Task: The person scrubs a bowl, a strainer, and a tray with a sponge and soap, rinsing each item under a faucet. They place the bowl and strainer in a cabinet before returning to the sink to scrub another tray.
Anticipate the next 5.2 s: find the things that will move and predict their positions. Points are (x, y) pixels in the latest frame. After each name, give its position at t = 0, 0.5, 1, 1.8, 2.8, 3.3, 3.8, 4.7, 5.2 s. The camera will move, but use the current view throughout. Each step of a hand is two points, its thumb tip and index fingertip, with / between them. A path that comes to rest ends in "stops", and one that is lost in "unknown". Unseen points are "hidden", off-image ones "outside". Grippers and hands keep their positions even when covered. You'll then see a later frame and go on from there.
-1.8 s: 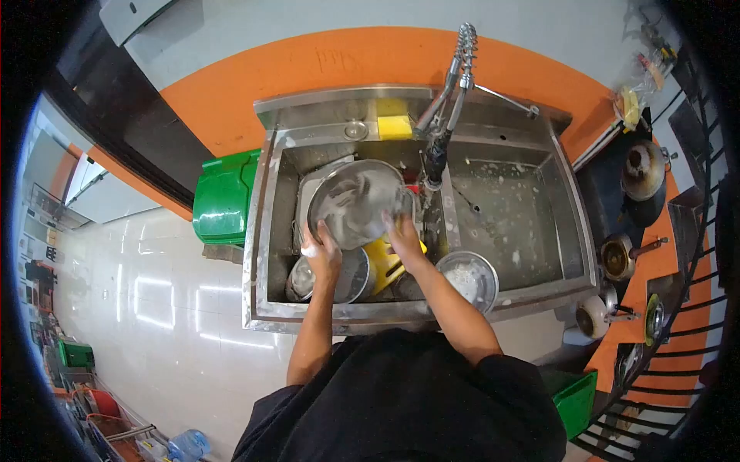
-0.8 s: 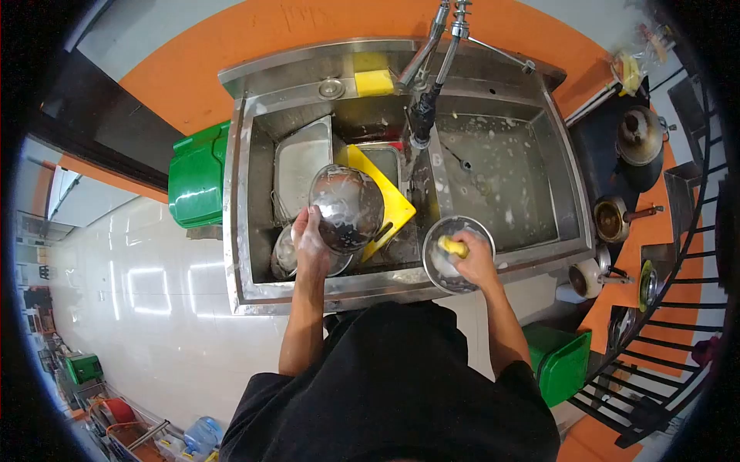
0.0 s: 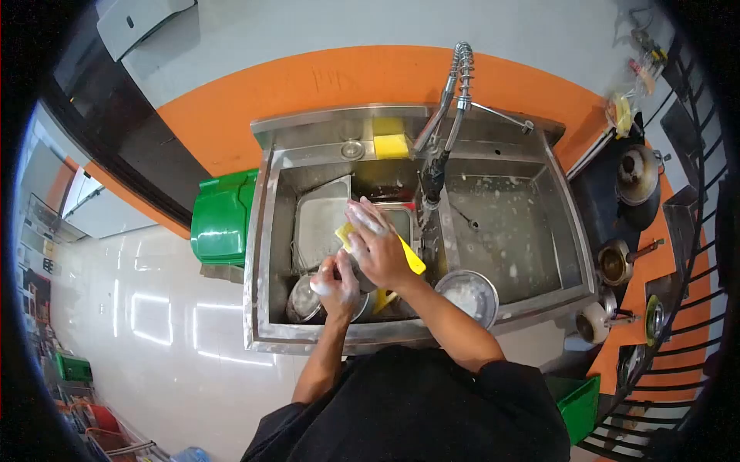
stainless steel bowl: (360, 266) (384, 254) (366, 250) (373, 249) (364, 261) (371, 257) (357, 256) (368, 241) (394, 234)
soapy yellow sponge: (346, 236) (374, 205) (363, 212) (373, 209) (394, 210) (382, 208) (342, 243) (447, 306) (451, 313)
black faucet spray nozzle: (434, 181) (434, 181) (434, 181) (434, 181) (434, 181) (434, 181) (434, 181) (434, 181) (415, 180)
left hand: (339, 245)/(343, 261) (353, 242)/(359, 247) (334, 249)/(336, 262) (344, 242)/(355, 247) (336, 269)/(334, 272) (333, 248)/(339, 260) (323, 248)/(331, 244) (358, 241)/(360, 233) (383, 223)/(386, 221)
right hand: (352, 229)/(353, 208) (373, 195)/(370, 199) (364, 221)/(360, 205) (377, 201)/(370, 189) (365, 197)/(360, 206) (374, 193)/(374, 203) (352, 231)/(348, 215) (447, 290)/(447, 270) (398, 171)/(400, 174)

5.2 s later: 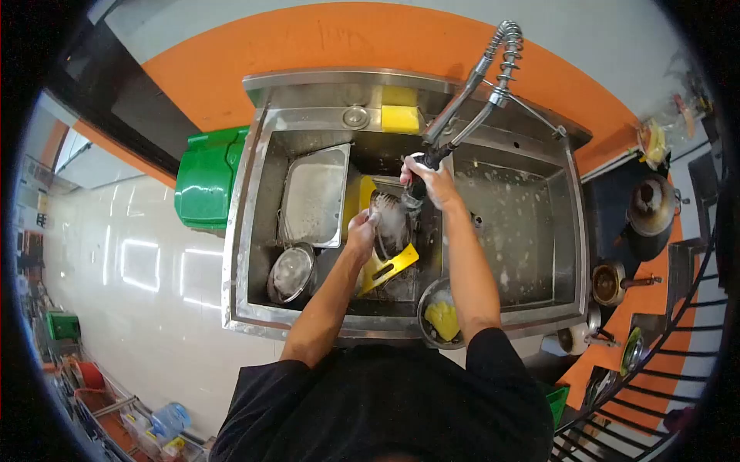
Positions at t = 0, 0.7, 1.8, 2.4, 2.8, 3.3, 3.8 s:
stainless steel bowl: (390, 225) (389, 236) (377, 225) (373, 225) (372, 229) (371, 228) (379, 218)
black faucet spray nozzle: (424, 173) (393, 198) (383, 224) (402, 212) (400, 208) (390, 230) (381, 219)
left hand: (379, 210)/(382, 209) (379, 214)/(383, 220) (392, 246)/(393, 242) (397, 254)/(401, 237) (394, 250)/(394, 241) (401, 248)/(400, 242) (387, 224)/(387, 216)
right hand: (405, 158)/(406, 162) (412, 150)/(401, 174) (421, 169)/(406, 192) (418, 173)/(409, 180) (441, 162)/(418, 185) (438, 179)/(412, 205) (438, 173)/(409, 198)

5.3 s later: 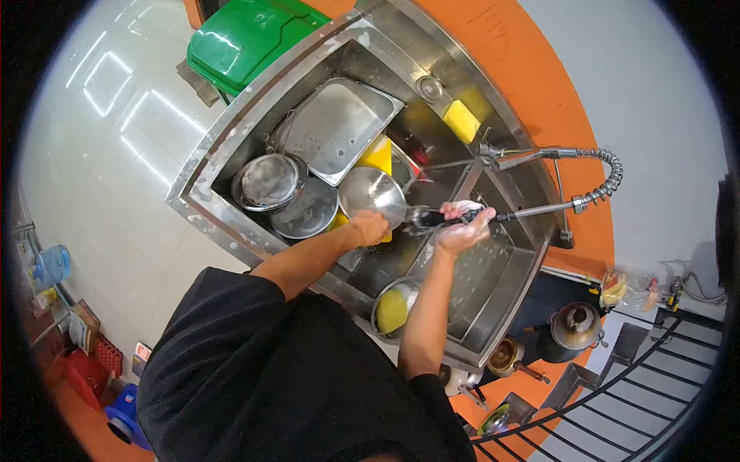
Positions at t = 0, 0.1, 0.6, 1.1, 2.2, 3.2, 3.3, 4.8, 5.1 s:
stainless steel bowl: (371, 198) (371, 197) (368, 207) (398, 205) (392, 201) (399, 206) (398, 209) (347, 165) (310, 29)
black faucet spray nozzle: (438, 217) (431, 219) (431, 217) (421, 216) (443, 220) (421, 212) (441, 214) (435, 208) (427, 203)
left hand: (380, 232)/(382, 228) (380, 231)/(380, 230) (382, 237)/(386, 229) (397, 195)/(400, 191) (387, 232)/(399, 227) (372, 232)/(383, 229) (367, 236)/(377, 231) (310, 135)/(338, 150) (284, 39)/(281, 51)
right hand: (498, 210)/(462, 209) (500, 214)/(465, 213) (497, 204)/(462, 209) (509, 213)/(470, 216) (512, 216)/(475, 217) (497, 208)/(461, 208) (507, 214)/(472, 212) (483, 185)/(465, 196) (482, 183)/(467, 189)

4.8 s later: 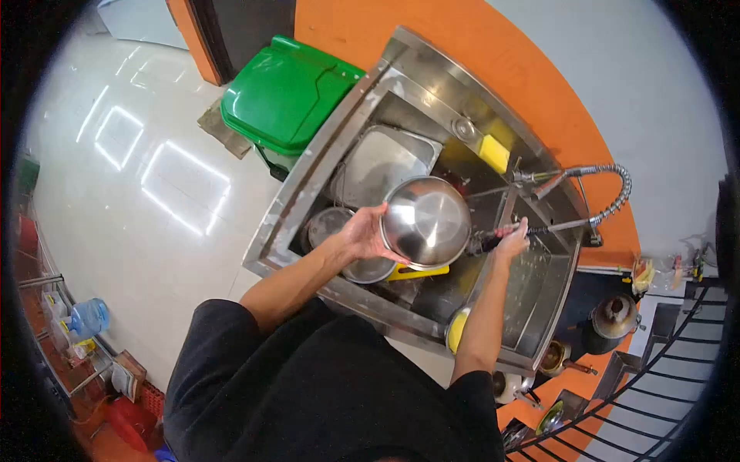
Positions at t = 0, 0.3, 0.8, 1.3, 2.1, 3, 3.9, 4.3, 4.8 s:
stainless steel bowl: (425, 222) (393, 111) (303, 71) stops
stainless steel bowl: (328, 228) (328, 228) (328, 228) (339, 231) (384, 253) (450, 231) (440, 229) (439, 224) (446, 230)
black faucet spray nozzle: (490, 241) (483, 238) (490, 232) (488, 242) (498, 246) (517, 248) (504, 233) (507, 232) (501, 238)
left hand: (388, 198)/(412, 208) (371, 122)/(364, 130) (302, 95)/(303, 89) (360, 264)/(357, 254) (386, 247)/(385, 243) (470, 236)/(466, 232) (450, 210)/(446, 220) (462, 237)/(455, 239) (435, 256)/(438, 252)
right hand: (526, 216)/(513, 228) (525, 214)/(514, 221) (520, 216)/(513, 215) (532, 221)/(515, 225) (533, 224)/(517, 228) (562, 233)/(541, 238) (557, 226)/(533, 227) (563, 223)/(534, 223) (546, 217)/(526, 224)

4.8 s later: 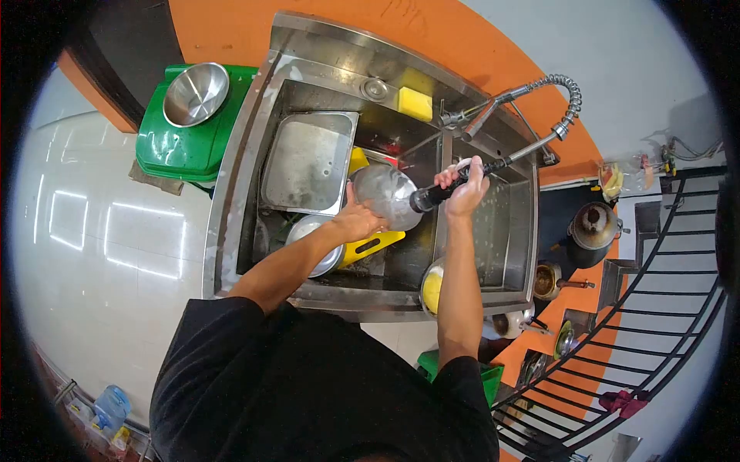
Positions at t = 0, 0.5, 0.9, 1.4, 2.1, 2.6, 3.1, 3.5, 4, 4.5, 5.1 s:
stainless steel bowl: (385, 198) (386, 201) (394, 231) (395, 191) (390, 201) (390, 195) (391, 205) (388, 191) (387, 193) (384, 187) (394, 200)
black faucet spray nozzle: (437, 193) (451, 201) (454, 207) (439, 212) (438, 192) (450, 198) (452, 189) (445, 199) (456, 197) (443, 202) (437, 197)
left hand: (380, 229)/(383, 223) (385, 235)/(382, 229) (399, 244)/(386, 244) (396, 223)/(394, 219) (368, 178)/(389, 190) (364, 178)/(384, 188) (383, 191)/(387, 202) (393, 220)/(391, 205) (373, 231)/(377, 215) (370, 226)/(370, 216) (379, 236)/(374, 226)
right hand: (481, 155)/(461, 169) (484, 165)/(466, 178) (486, 172)/(471, 184) (481, 168)/(463, 187) (492, 167)/(469, 178) (499, 175)/(475, 183) (502, 169)/(476, 178) (488, 162)/(467, 177) (490, 170)/(469, 182) (477, 168)/(460, 182) (478, 166)/(459, 179)

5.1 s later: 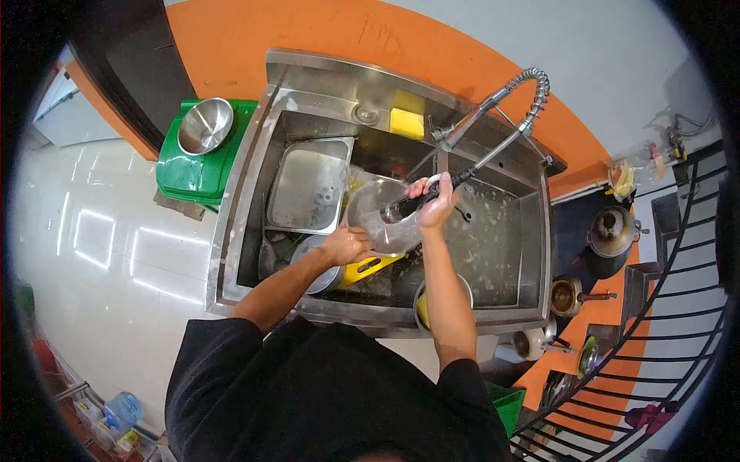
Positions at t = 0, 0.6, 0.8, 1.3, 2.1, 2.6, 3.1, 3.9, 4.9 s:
stainless steel bowl: (383, 216) (343, 230) (334, 228) (216, 115) (208, 123) stops
stainless steel bowl: (368, 223) (368, 223) (368, 223) (368, 223) (368, 223) (367, 208) (374, 218) (377, 228) (374, 233)
black faucet spray nozzle: (409, 206) (429, 202) (425, 201) (423, 202) (425, 196) (426, 212) (417, 206) (427, 202) (412, 209)
left hand: (369, 252)/(366, 242) (310, 217)/(332, 228) (296, 218)/(324, 221) (233, 137)/(229, 138) (287, 174)/(288, 167) (380, 241)/(379, 237) (357, 204)/(363, 209) (366, 210)/(372, 213) (375, 265)/(372, 253)
right hand: (449, 170)/(431, 185) (448, 172)/(437, 176) (445, 173)/(433, 177) (444, 174)/(433, 180) (452, 163)/(442, 177) (461, 177)/(450, 195) (448, 170)/(436, 187) (456, 169)/(443, 185) (452, 174)/(438, 191)

